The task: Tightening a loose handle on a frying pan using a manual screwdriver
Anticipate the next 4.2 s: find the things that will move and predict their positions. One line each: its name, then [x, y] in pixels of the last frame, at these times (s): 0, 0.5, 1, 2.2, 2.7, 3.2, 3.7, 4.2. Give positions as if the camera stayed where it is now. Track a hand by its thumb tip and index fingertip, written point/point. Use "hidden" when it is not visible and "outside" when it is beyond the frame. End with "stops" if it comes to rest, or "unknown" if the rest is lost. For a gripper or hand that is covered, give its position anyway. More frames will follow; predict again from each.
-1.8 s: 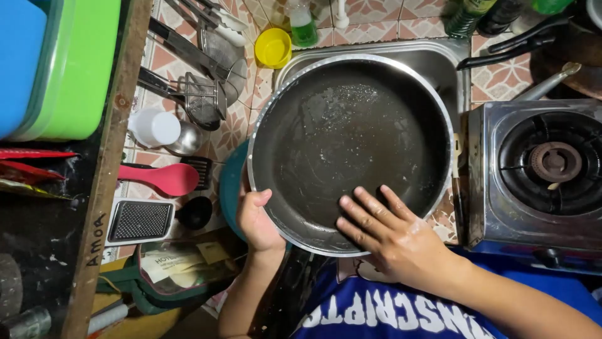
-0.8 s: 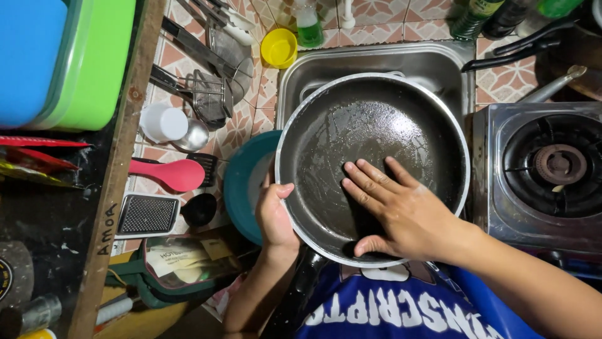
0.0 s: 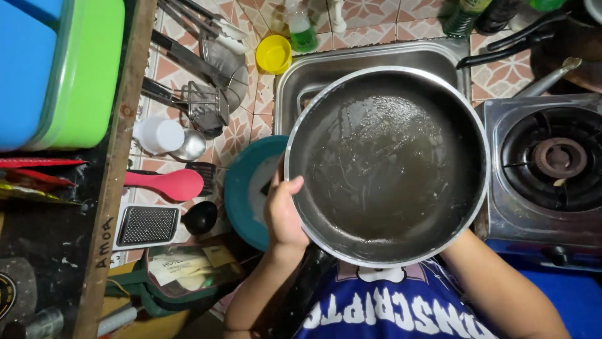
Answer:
black frying pan: [388, 167] [389, 166] [344, 142] [356, 132] [375, 145] [377, 160] [391, 151] [397, 147]
yellow and brown screwdriver: hidden hidden hidden hidden hidden hidden [470, 281] [462, 261]
left hand: [302, 178]/[293, 145] [332, 175]/[342, 175] [330, 179]/[369, 190] [328, 171]/[316, 154] [343, 191]/[332, 171] [344, 194]/[337, 178] [340, 156]/[345, 135] [349, 154]/[341, 144]
right hand: [474, 149]/[425, 117] [418, 160]/[401, 99] [394, 153]/[412, 121] [397, 149]/[419, 154] [388, 170]/[443, 100] [391, 176]/[444, 125] [526, 262]/[555, 249] [443, 264]/[466, 258]

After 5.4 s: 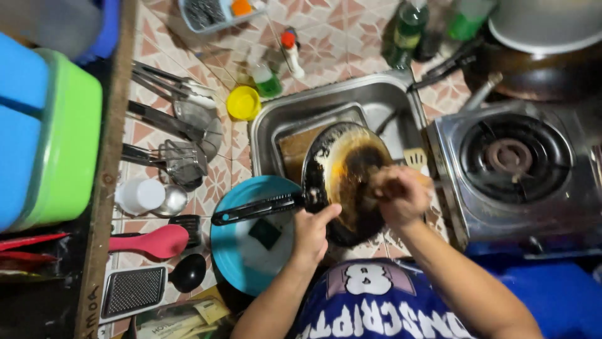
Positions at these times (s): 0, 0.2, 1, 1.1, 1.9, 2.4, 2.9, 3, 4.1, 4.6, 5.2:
black frying pan: [346, 183] [359, 185] [353, 187] [357, 185] [358, 177] [372, 157] [390, 147] [393, 146] [316, 171] [346, 181] [366, 208]
yellow and brown screwdriver: [419, 184] [485, 180] [440, 183] [462, 182] [491, 199] [420, 199] [423, 217] [427, 216] [410, 207] [419, 225] [420, 211]
left hand: [344, 204]/[328, 189] [348, 210]/[332, 195] [342, 205]/[329, 193] [341, 206]/[330, 193] [325, 208]/[322, 196] [361, 197]/[359, 207] [364, 231]/[376, 196] [340, 190]/[309, 144] [314, 211]/[305, 205] [336, 200]/[330, 200] [355, 197]/[316, 189]
right hand: [406, 173]/[400, 184] [469, 171]/[456, 183] [414, 172]/[411, 182] [439, 183]/[430, 190] [475, 180]/[475, 184] [432, 164]/[403, 158] [445, 174]/[424, 149] [449, 175]/[428, 145] [418, 194]/[406, 194] [391, 255]/[393, 215] [386, 232]/[393, 220]

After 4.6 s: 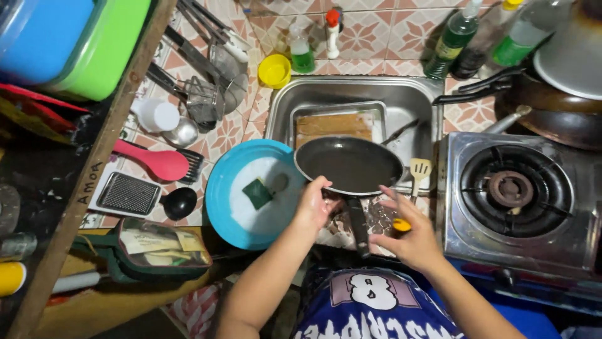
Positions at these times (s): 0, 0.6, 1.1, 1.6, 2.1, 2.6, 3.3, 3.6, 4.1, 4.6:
black frying pan: [349, 167] [359, 193] [348, 235] [365, 210] [357, 195] [366, 190] [375, 185] [380, 182] [379, 181] [374, 191]
yellow and brown screwdriver: [403, 220] [408, 208] [397, 219] [281, 201] [305, 260] [289, 223] [342, 144] [350, 132] [350, 133] [377, 113]
left hand: [334, 181]/[329, 181] [352, 180]/[319, 165] [421, 190]/[412, 206] [217, 148]/[231, 144] [302, 276]/[326, 249] [313, 240]/[311, 213] [371, 147]/[361, 148] [375, 134]/[367, 140] [377, 137]/[367, 141] [396, 142]/[375, 71]
right hand: [368, 240]/[381, 204] [369, 218]/[380, 210] [360, 235]/[368, 219] [378, 233]/[366, 228] [398, 176]/[385, 185] [387, 166]/[384, 180] [400, 172]/[381, 177] [411, 169]/[384, 174] [413, 167]/[384, 173] [393, 171]/[372, 172]

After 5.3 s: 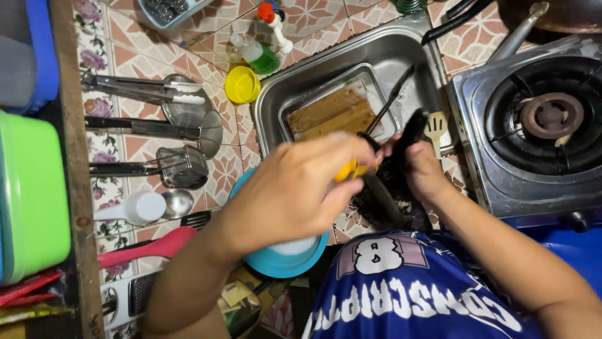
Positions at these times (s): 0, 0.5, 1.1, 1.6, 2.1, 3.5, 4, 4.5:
black frying pan: [390, 186] [379, 202] [360, 206] [354, 209] [353, 206] [351, 200] [348, 203] [361, 194]
left hand: [360, 184]/[371, 166] [358, 142]/[355, 156] [346, 198]/[325, 173] [341, 188]/[326, 185] [311, 197]/[308, 207] [302, 199]/[304, 218] [314, 197]/[308, 214] unknown
right hand: [415, 147]/[390, 143] [380, 179]/[359, 171] [364, 192]/[352, 193] [347, 201]/[338, 183] [345, 206]/[335, 184] [333, 220]/[324, 192] [339, 212]/[330, 186] [373, 178]/[355, 176]

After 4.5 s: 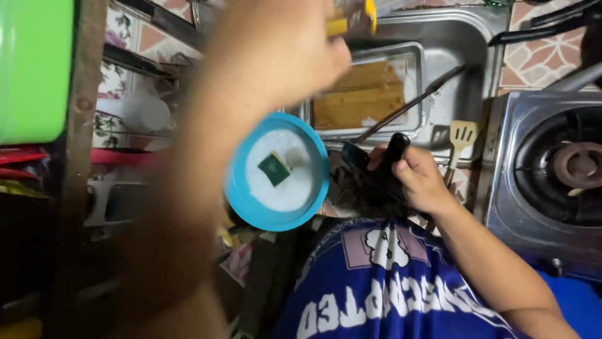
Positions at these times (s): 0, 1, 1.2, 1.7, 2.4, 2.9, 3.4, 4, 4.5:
black frying pan: [378, 177] [376, 197] [374, 198] [379, 183] [391, 184] [390, 181] [395, 179] [394, 174] [393, 172]
yellow and brown screwdriver: hidden [374, 152] [374, 155] [358, 136] [287, 140] [340, 178] [375, 166] [373, 160] [372, 154]
right hand: [400, 165]/[378, 157] [433, 184]/[409, 191] [423, 190]/[403, 196] [427, 186]/[410, 190] [413, 172]/[387, 169] [386, 195]/[388, 174] [396, 194]/[390, 176] [396, 193]/[390, 174] [394, 190]/[390, 171]

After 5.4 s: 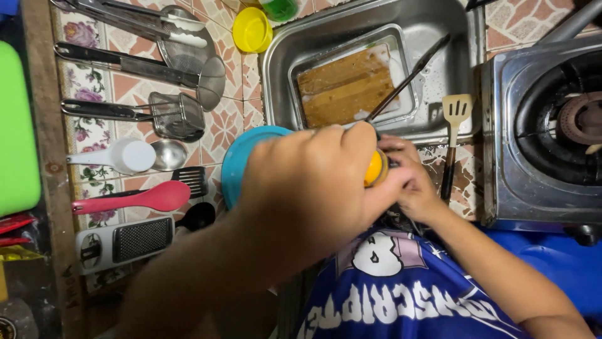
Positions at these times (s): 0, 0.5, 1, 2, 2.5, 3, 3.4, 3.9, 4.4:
black frying pan: [395, 202] [397, 158] [383, 163] [381, 175] [378, 172] [375, 172] [379, 172] [372, 161] [375, 164]
yellow and brown screwdriver: [374, 168] hidden hidden [324, 192] [319, 189] [297, 184] [299, 192] hidden hidden
left hand: [408, 177]/[352, 161] [367, 183]/[356, 192] [354, 173]/[349, 178] [311, 201]/[292, 205] [291, 204]/[287, 205] [287, 190]/[269, 194] [286, 197]/[274, 205] [297, 180]/[287, 188] [304, 189]/[297, 199]
right hand: [381, 183]/[378, 155] [390, 190]/[401, 190] [368, 195]/[367, 193] [357, 204]/[364, 209] [354, 202]/[358, 207] [353, 199]/[375, 208] [349, 204]/[361, 209] [359, 199]/[358, 189] [367, 212]/[368, 194]

